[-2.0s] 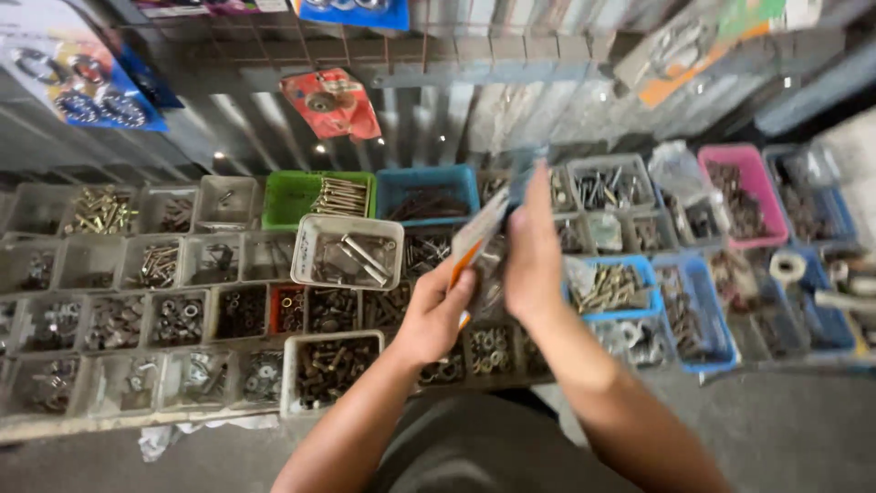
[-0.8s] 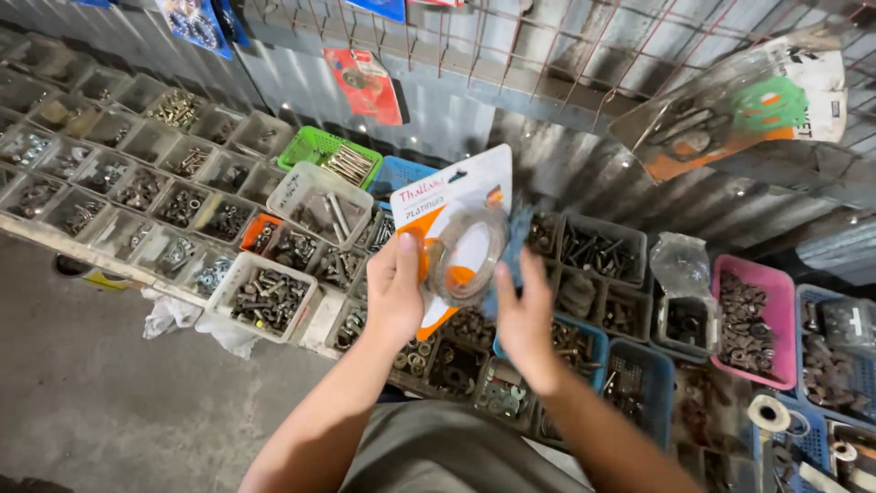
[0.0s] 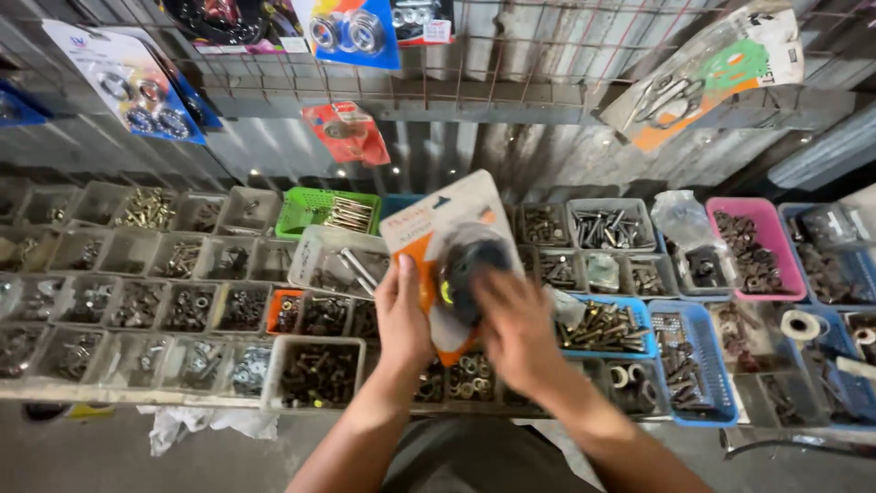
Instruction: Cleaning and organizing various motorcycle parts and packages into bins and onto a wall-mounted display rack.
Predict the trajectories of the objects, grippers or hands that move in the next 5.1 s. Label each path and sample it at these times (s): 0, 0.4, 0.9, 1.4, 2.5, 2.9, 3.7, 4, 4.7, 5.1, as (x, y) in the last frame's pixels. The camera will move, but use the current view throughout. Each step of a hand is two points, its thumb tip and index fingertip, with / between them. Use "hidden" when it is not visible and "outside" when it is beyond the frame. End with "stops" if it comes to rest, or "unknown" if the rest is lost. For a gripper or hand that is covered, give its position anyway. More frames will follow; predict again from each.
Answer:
orange and white clutch plate package: (454, 263) (439, 231) (507, 236) (553, 238) (519, 221) (484, 219) (537, 248) (547, 223) (552, 174) (477, 154)
blue-grey cleaning cloth: (474, 274) (441, 301) (508, 259) (556, 266) (526, 223) (502, 224) (547, 234) (554, 220) (567, 158) (526, 114)
left hand: (407, 263)/(432, 257) (377, 238)/(404, 229) (473, 261)/(497, 247) (535, 290)/(552, 275) (502, 273)/(512, 243) (467, 264)/(481, 232) (517, 288)/(525, 259) (525, 268)/(534, 244) (523, 213)/(531, 186) (458, 192)/(470, 165)
right hand: (484, 326)/(471, 280) (430, 357)/(423, 324) (507, 248)/(517, 215) (545, 280)/(550, 239) (513, 262)/(523, 226) (487, 251)/(493, 216) (554, 234)/(541, 222) (555, 240)/(556, 220) (546, 183)/(564, 151) (501, 148)/(522, 101)

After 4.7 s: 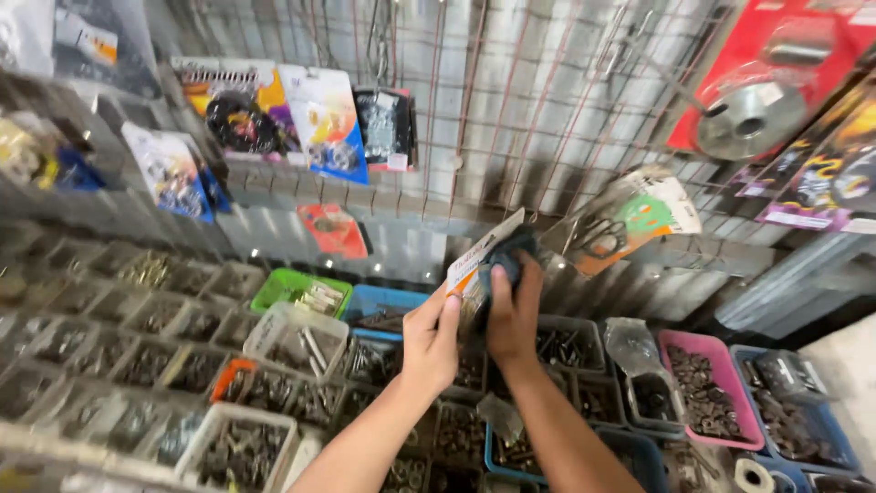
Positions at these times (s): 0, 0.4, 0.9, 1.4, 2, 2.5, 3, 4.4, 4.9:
orange and white clutch plate package: (482, 271) (419, 246) (371, 241) (404, 291) (422, 297) (389, 289) (373, 289) (441, 333) (449, 331)
blue-grey cleaning cloth: (509, 260) (468, 219) (403, 273) (448, 312) (459, 312) (438, 324) (398, 300) (464, 321) (464, 364)
left hand: (453, 301)/(463, 279) (398, 275)/(414, 254) (332, 259)/(359, 263) (382, 257)/(384, 296) (379, 290)/(402, 302) (334, 276)/(360, 263) (350, 325)/(371, 304) (443, 366)/(452, 321) (436, 405)/(448, 351)
right hand: (488, 279)/(509, 254) (446, 244)/(467, 209) (369, 313)/(397, 269) (426, 364)/(438, 321) (436, 347)/(450, 313) (420, 362)/(423, 324) (390, 307)/(407, 271) (442, 350)/(474, 287) (478, 313)/(459, 324)

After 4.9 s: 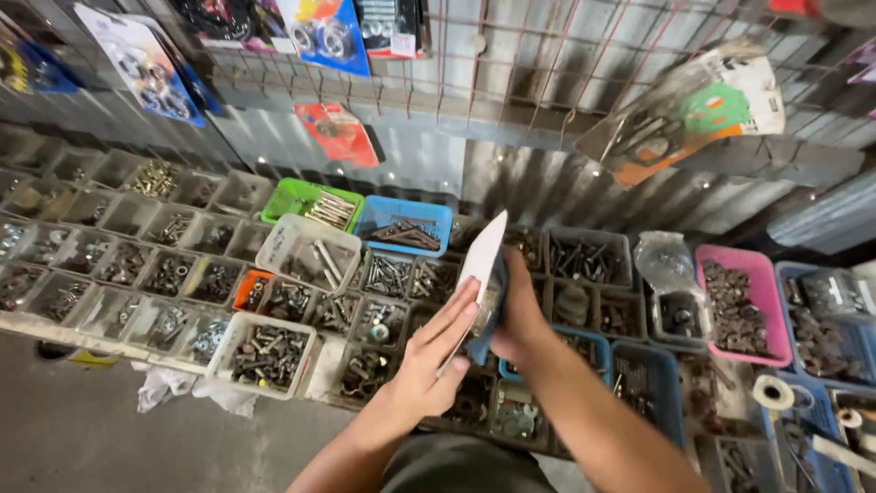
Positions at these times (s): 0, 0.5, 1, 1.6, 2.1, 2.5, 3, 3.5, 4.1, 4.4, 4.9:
orange and white clutch plate package: (479, 281) (428, 320) (397, 292) (417, 264) (472, 311) (475, 277) (436, 273) (343, 254) (363, 259) (409, 280) (469, 237)
blue-grey cleaning cloth: (490, 308) (416, 259) (376, 265) (458, 287) (472, 307) (480, 278) (422, 299) (378, 261) (357, 276) (410, 290) (484, 269)
left hand: (464, 357)/(478, 302) (356, 267)/(424, 262) (370, 259)/(388, 243) (396, 306)/(413, 267) (449, 271)/(459, 247) (461, 300)/(461, 263) (401, 294)/(432, 298) (303, 291)/(353, 233) (338, 216)/(380, 227) (387, 227)/(430, 249) (451, 283)/(467, 240)
right hand: (507, 255)/(486, 266) (402, 260)/(424, 230) (372, 272)/(409, 217) (485, 249)/(454, 262) (464, 346)/(449, 304) (463, 297)/(483, 242) (406, 330)/(422, 252) (370, 260)/(390, 227) (349, 309)/(356, 241) (414, 350)/(376, 315) (499, 227)/(475, 238)

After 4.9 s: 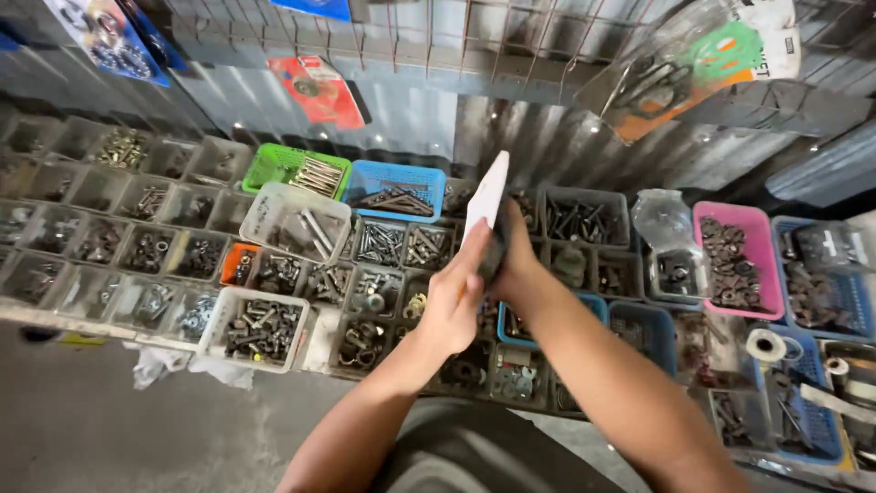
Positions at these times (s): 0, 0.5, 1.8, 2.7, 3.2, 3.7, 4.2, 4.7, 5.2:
orange and white clutch plate package: (485, 219) (468, 241) (349, 213) (443, 226) (442, 211) (389, 240) (369, 221) (439, 224) (458, 239)
blue-grey cleaning cloth: (493, 249) (542, 190) (326, 252) (559, 171) (483, 294) (433, 166) (418, 256) (518, 214) (497, 158)
left hand: (468, 266)/(482, 221) (384, 231)/(421, 198) (260, 163)/(316, 177) (344, 205)/(401, 196) (333, 215)/(381, 196) (316, 187)/(365, 183) (280, 171)/(329, 179) (383, 207)/(406, 206) (413, 210)/(447, 230)
right hand: (508, 207)/(483, 217) (542, 199)/(552, 177) (305, 280)/(293, 267) (531, 223)/(509, 210) (488, 298)/(470, 291) (378, 188)/(371, 161) (389, 299)/(368, 280) (511, 202)/(518, 196) (467, 195)/(482, 149)

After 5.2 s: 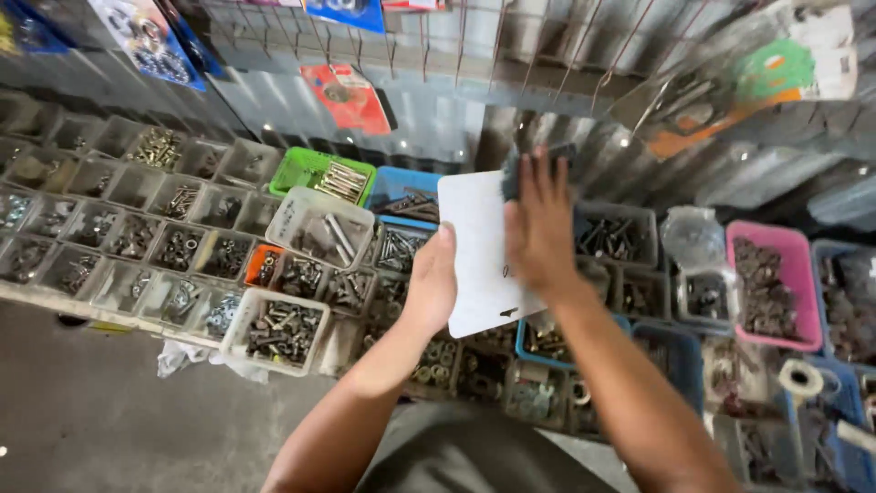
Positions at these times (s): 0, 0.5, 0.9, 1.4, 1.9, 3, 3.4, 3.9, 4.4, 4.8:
orange and white clutch plate package: (493, 252) (463, 210) (448, 233) (409, 244) (408, 225) (518, 99) hidden hidden hidden hidden
blue-grey cleaning cloth: (534, 168) (532, 220) (502, 199) (452, 151) (469, 221) (364, 83) hidden hidden hidden hidden
left hand: (447, 222)/(480, 242) (402, 208)/(417, 191) (395, 207)/(411, 207) (355, 211)/(398, 243) (350, 199)/(392, 221) (398, 131)/(365, 16) unknown
right hand: (502, 206)/(517, 158) (499, 271)/(506, 229) (473, 233)/(482, 187) (421, 178)/(436, 140) (435, 250)/(455, 213) (606, 162)/(639, 79) unknown

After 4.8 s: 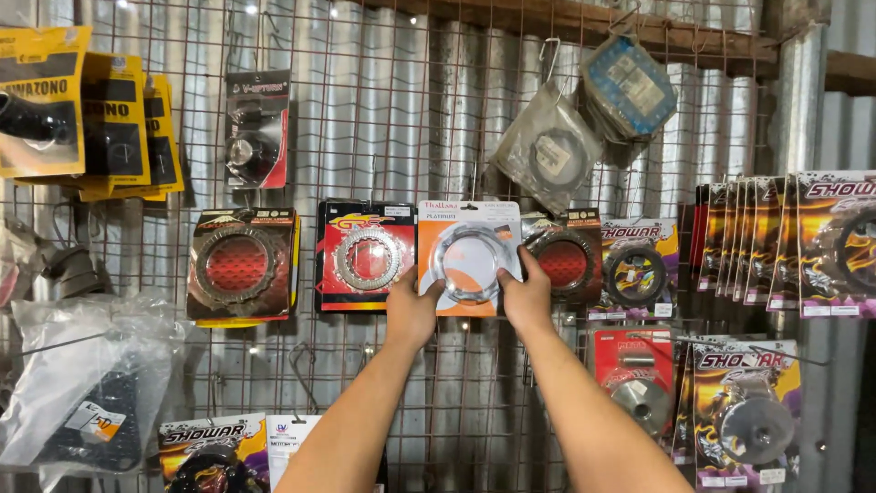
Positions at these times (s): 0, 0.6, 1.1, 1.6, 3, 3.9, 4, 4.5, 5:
left hand: (443, 282)/(419, 271) (441, 280)/(421, 267) (443, 278)/(419, 266) (445, 282)/(424, 276) outside outside outside outside outside
right hand: (499, 268)/(519, 246) (499, 270)/(518, 246) (498, 267)/(517, 248) (499, 269)/(513, 253) outside outside outside outside outside

